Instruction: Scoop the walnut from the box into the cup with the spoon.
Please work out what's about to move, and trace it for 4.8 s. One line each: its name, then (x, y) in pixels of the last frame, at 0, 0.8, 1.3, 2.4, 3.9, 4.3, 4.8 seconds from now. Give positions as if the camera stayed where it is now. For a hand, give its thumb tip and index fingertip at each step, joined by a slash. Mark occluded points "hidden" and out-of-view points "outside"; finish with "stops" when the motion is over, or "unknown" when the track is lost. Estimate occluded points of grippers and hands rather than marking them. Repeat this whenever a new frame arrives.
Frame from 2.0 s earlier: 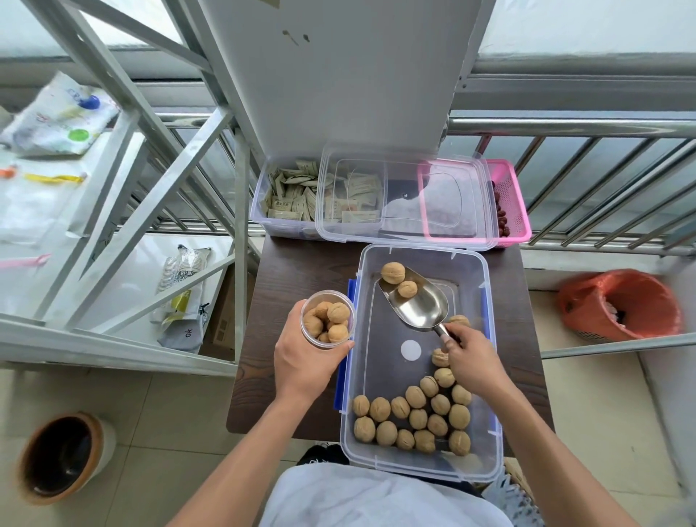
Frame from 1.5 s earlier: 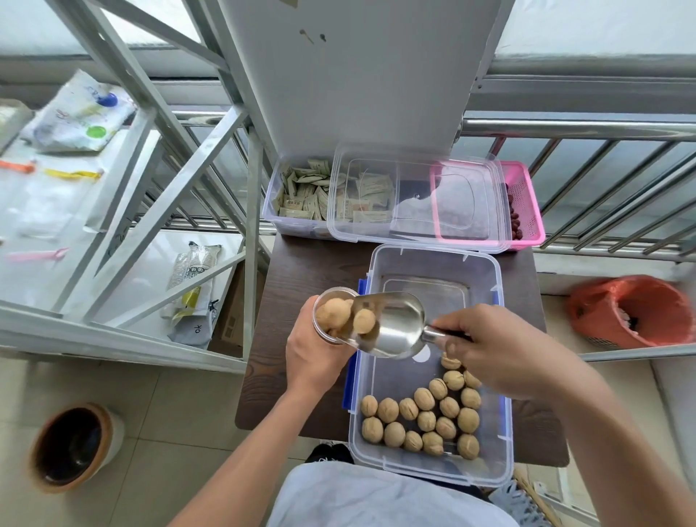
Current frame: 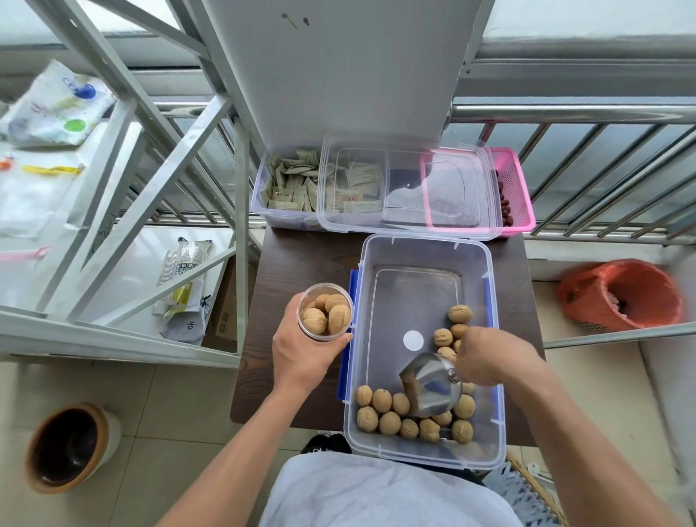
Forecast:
metal scoop: (431, 385) (398, 380) (431, 332) (400, 300) (416, 298) (433, 264) (382, 282)
walnut: hidden (367, 376) (392, 323) (335, 294) hidden hidden hidden
walnut: hidden (384, 394) (410, 341) (348, 297) hidden hidden hidden
walnut: hidden (390, 371) (424, 325) (375, 294) (352, 294) (347, 289) (339, 297)
walnut: (363, 396) (363, 399) (367, 342) (370, 337) stops
right hand: (466, 364)/(470, 364) (436, 363)/(424, 363) (477, 330)/(463, 328) (453, 293)/(442, 304) (476, 292)/(462, 293) (484, 280)/(474, 294) (425, 309)/(412, 314)

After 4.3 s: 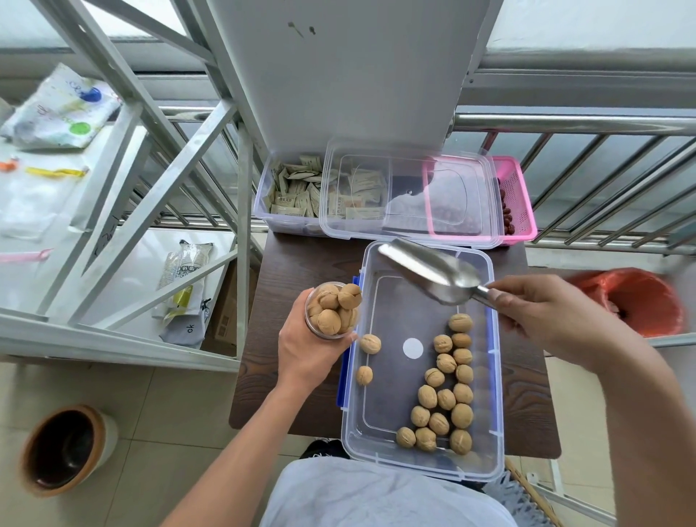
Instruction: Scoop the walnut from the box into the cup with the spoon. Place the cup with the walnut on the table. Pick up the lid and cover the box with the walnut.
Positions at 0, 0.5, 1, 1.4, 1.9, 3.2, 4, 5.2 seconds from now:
clear plastic cup: (331, 312) (331, 309) (337, 312) (340, 310) (326, 316) (321, 336) stops
metal scoop: (435, 273) (384, 290) (392, 296) (411, 290) (418, 303) (396, 324) stops
clear plastic box lid: (412, 192) (412, 192) (412, 192) (412, 192) (412, 192) (412, 192) (412, 191) (410, 178)
walnut: (349, 297) (341, 304) (359, 305) (386, 328) (426, 337) hidden hidden hidden
left hand: (358, 338)/(332, 296) (358, 336)/(330, 294) (360, 339)/(336, 302) (361, 339)/(337, 300) (352, 342)/(318, 302) (343, 349)/(277, 300) (355, 229)/(351, 228) (351, 232)/(340, 218)
right hand: (486, 290)/(476, 304) (427, 318)/(413, 323) (441, 322)/(427, 319) (458, 316)/(445, 313) (440, 327)/(436, 341) (399, 363)/(410, 360) (420, 308)/(424, 313) (454, 265)/(472, 262)

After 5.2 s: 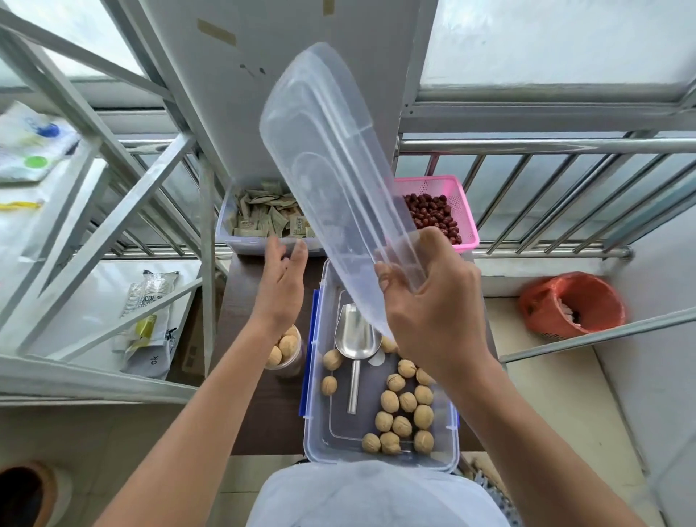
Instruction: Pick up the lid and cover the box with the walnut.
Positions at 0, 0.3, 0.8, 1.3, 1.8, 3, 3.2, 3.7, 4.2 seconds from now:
clear plastic box lid: (339, 190) (390, 285) (381, 349) (382, 356) (383, 361) (383, 352) stops
left hand: (301, 244)/(293, 233) (315, 285)/(321, 301) (319, 339)/(303, 316) (328, 347)/(315, 324) (328, 360)/(309, 333) (328, 350)/(301, 334) (328, 347)/(300, 331) (328, 349)/(299, 332) (330, 352)/(307, 332)
right hand: (382, 262)/(396, 258) (435, 266)/(453, 243) (437, 323)/(435, 331) (436, 328)/(431, 336) (434, 334)/(432, 336) (428, 323)/(448, 320) (428, 324)/(448, 321) (430, 324)/(436, 332) (427, 325)/(440, 323)

